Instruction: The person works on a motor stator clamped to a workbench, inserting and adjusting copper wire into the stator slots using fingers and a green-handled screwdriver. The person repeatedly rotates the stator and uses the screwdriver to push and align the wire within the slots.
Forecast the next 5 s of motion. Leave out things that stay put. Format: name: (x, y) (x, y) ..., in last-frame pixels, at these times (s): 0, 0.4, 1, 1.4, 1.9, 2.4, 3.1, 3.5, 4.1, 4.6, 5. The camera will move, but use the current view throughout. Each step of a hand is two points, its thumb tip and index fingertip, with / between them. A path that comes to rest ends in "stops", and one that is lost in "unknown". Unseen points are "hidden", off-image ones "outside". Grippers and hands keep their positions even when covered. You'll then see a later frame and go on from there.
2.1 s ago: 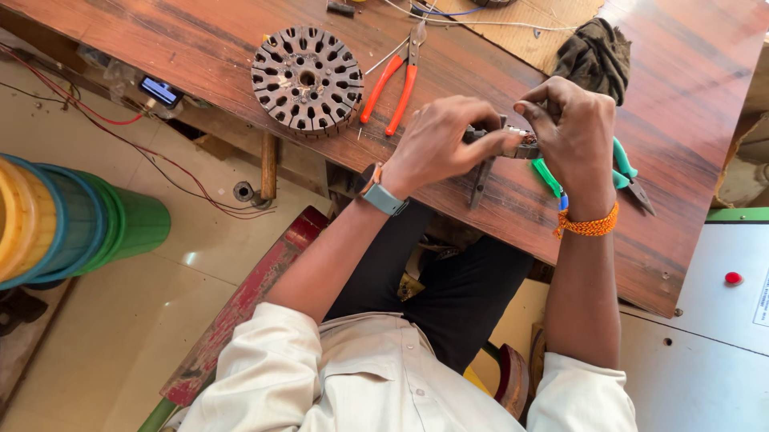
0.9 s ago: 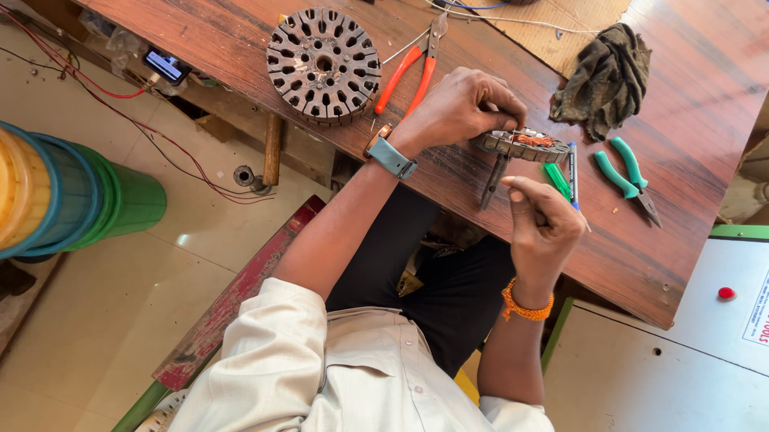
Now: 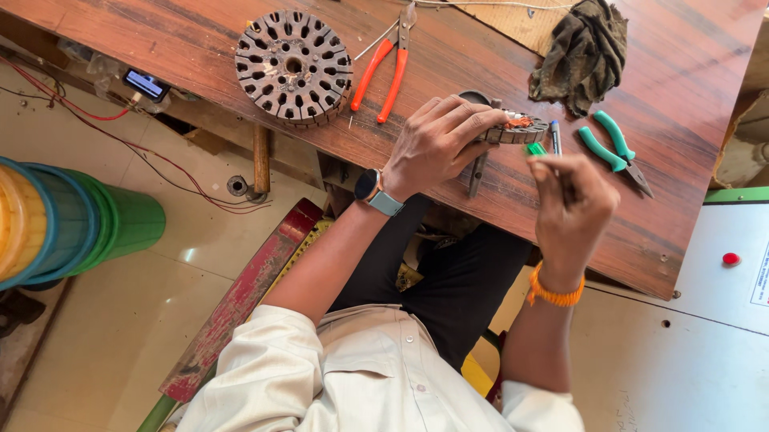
thin copper wire: (526, 152) (529, 101) (524, 110) (520, 135) (505, 149) (493, 191) (525, 119) (523, 114) (524, 112) (488, 153) (496, 158)
left hand: (493, 147)/(507, 114) (502, 144)/(516, 111) (515, 110)/(522, 99) (499, 119)/(509, 109) (505, 120)/(516, 110) (504, 164)/(526, 110) (496, 148)/(520, 117) (493, 151)/(513, 115) (516, 111)/(510, 93) (498, 118)/(506, 105) (502, 113)/(510, 100)
right hand: (538, 162)/(540, 163) (538, 87)/(536, 89) (532, 101)/(534, 104) (532, 144)/(540, 137) (506, 163)/(508, 159) (496, 203)/(495, 200) (538, 116)/(537, 117) (536, 100)/(537, 102) (527, 105)/(538, 108) (488, 165)/(495, 166) (496, 178)/(501, 176)

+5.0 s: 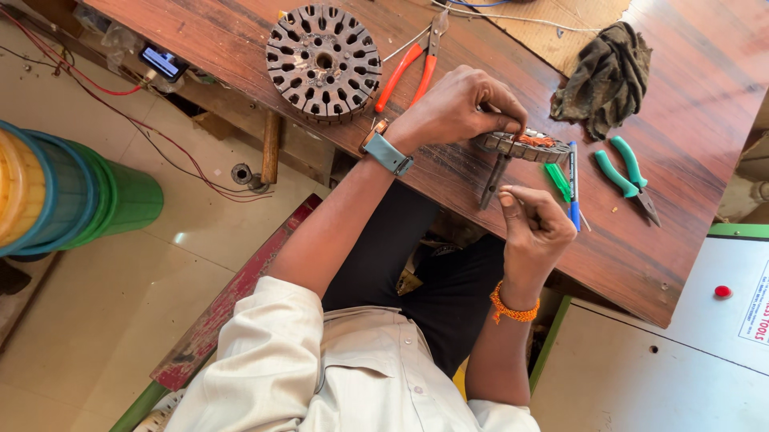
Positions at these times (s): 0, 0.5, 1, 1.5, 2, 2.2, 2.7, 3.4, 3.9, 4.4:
motor stator with copper windings on a shaft: (524, 145) (524, 148) (521, 142) (529, 148) (527, 144) (530, 142) (522, 144) (517, 137) (508, 129) (493, 114)
thin copper wire: (505, 173) (502, 209) (552, 142) (560, 131) (559, 131) (556, 102) (548, 118) (500, 151) (493, 142) (473, 139)
left hand: (515, 130)/(523, 118) (504, 174)/(528, 123) (509, 159)/(518, 125) (518, 166)/(527, 131) (515, 163)/(524, 127) (519, 161)/(522, 124) (537, 125)/(548, 117) (508, 123)/(518, 117) (498, 117)/(510, 107) (485, 114)/(498, 85)
right hand: (503, 192)/(508, 191) (503, 221)/(505, 219) (560, 136)/(566, 148) (575, 123)/(583, 138) (576, 124)/(580, 133) (574, 92)/(573, 99) (560, 109)/(562, 115) (511, 171)/(504, 155) (505, 164)/(498, 151) (487, 159)/(479, 144)

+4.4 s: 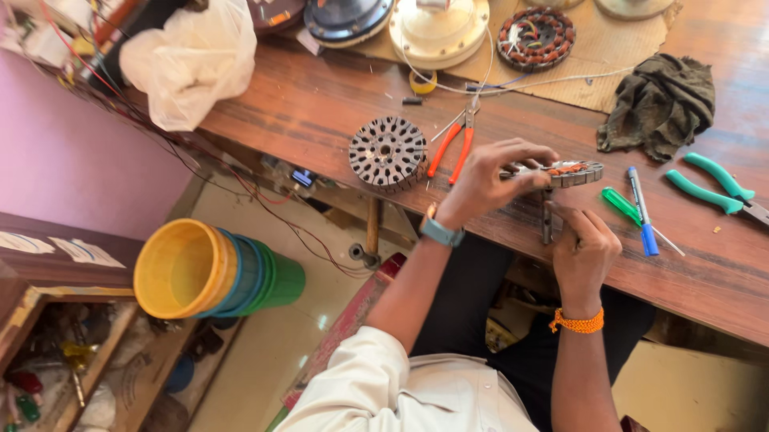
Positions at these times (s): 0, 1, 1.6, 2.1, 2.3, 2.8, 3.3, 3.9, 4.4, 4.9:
motor stator with copper windings on a shaft: (556, 175) (535, 155) (538, 163) (540, 169) (541, 171) (547, 172) (547, 167) (546, 171) (549, 181) (546, 178)
thin copper wire: (549, 200) (535, 171) (538, 183) (539, 191) (541, 195) (552, 195) (554, 191) (555, 191) (559, 206) hidden
left hand: (548, 176)/(554, 151) (530, 169)/(527, 138) (533, 177)/(531, 145) (535, 186)/(533, 153) (535, 187)/(532, 156) (544, 188)/(541, 156) (544, 182)/(543, 151) (541, 185)/(547, 154) (538, 204)/(559, 168) (331, 137)/(367, 109)
right hand: (570, 216)/(556, 203) (553, 198)/(538, 178) (557, 203)/(546, 185) (559, 212)/(549, 194) (560, 214)/(550, 197) (572, 214)/(559, 197) (573, 206)/(562, 191) (570, 210)/(560, 196) (572, 224)/(566, 209) (589, 233)/(583, 216)

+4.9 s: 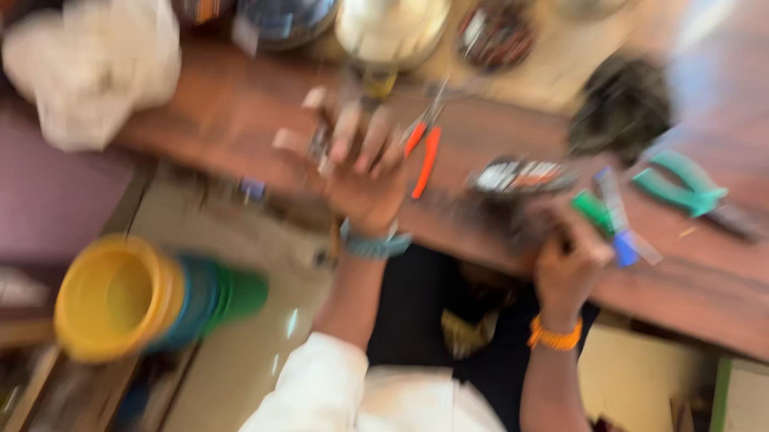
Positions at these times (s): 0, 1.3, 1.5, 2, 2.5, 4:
motor stator with copper windings on a shaft: (523, 178) (523, 178) (523, 178) (523, 178) (523, 178) (530, 192)
thin copper wire: hidden (519, 196) (512, 187) (516, 181) (524, 191) (556, 213)
left hand: (277, 142)/(316, 109) (409, 188)/(416, 197) (403, 176)/(410, 185) (409, 176)/(420, 184) (502, 183)/(492, 155) (529, 205)/(536, 177)
right hand: (559, 225)/(552, 208) (535, 209)/(530, 198) (528, 203)/(522, 191) (533, 194)/(526, 183) (544, 210)/(533, 195) (568, 213)/(564, 214)

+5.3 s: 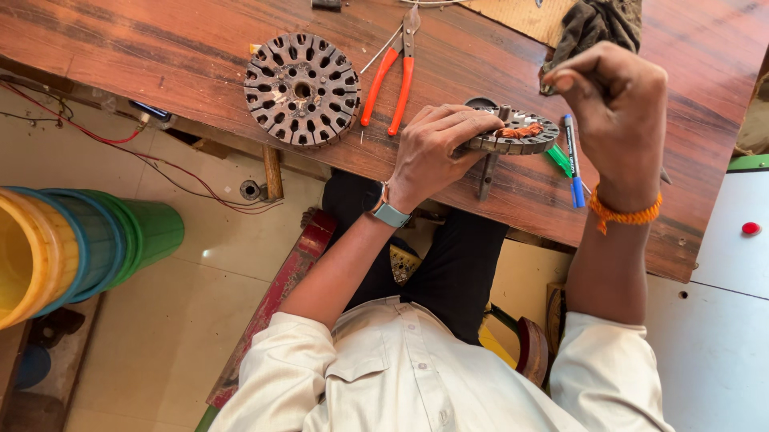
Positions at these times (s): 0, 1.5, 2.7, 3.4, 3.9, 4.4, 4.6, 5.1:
motor stator with copper windings on a shaft: (508, 133) (509, 125) (500, 119) (493, 115) (492, 117) (487, 108) (493, 114) (493, 115)
thin copper wire: (540, 91) (501, 154) (493, 167) (508, 105) (509, 107) (516, 105) (517, 138) (485, 157)
left hand: (490, 148)/(498, 120) (498, 118)/(508, 114) (469, 162)/(486, 81) (457, 139)/(439, 55) (459, 131)/(453, 39) (436, 101)/(445, 19) (455, 106)/(450, 47) (477, 123)/(496, 92)
right hand: (559, 75)/(552, 82) (505, 169)/(505, 170) (500, 182)/(502, 173) (506, 123)/(516, 96) (499, 122)/(514, 102) (521, 127)/(533, 102) (532, 153)/(526, 144) (491, 170)/(481, 167)

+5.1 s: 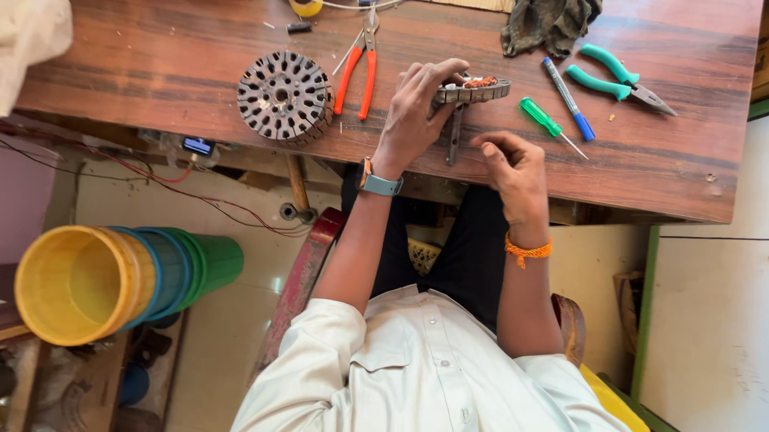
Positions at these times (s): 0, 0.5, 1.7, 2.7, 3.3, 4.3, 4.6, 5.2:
motor stator with copper windings on a shaft: (469, 91) (469, 98) (476, 111) (480, 106) (475, 106) (478, 109) (484, 108) (483, 100)
thin copper wire: (476, 134) (497, 105) (512, 111) (489, 50) (479, 114) (505, 103) (505, 83) (495, 64)
left hand: (458, 103)/(463, 68) (461, 109)/(453, 88) (467, 122)/(459, 101) (481, 87)/(480, 65) (484, 91)/(490, 81) (477, 124)/(470, 96) (477, 126)/(473, 96) (503, 87)/(505, 76)
right hand: (483, 145)/(475, 145) (504, 104)/(510, 105) (516, 106)/(529, 111) (492, 30)/(502, 34) (480, 122)/(484, 123) (509, 99)/(517, 101) (514, 74)/(520, 76) (498, 47)/(506, 46)

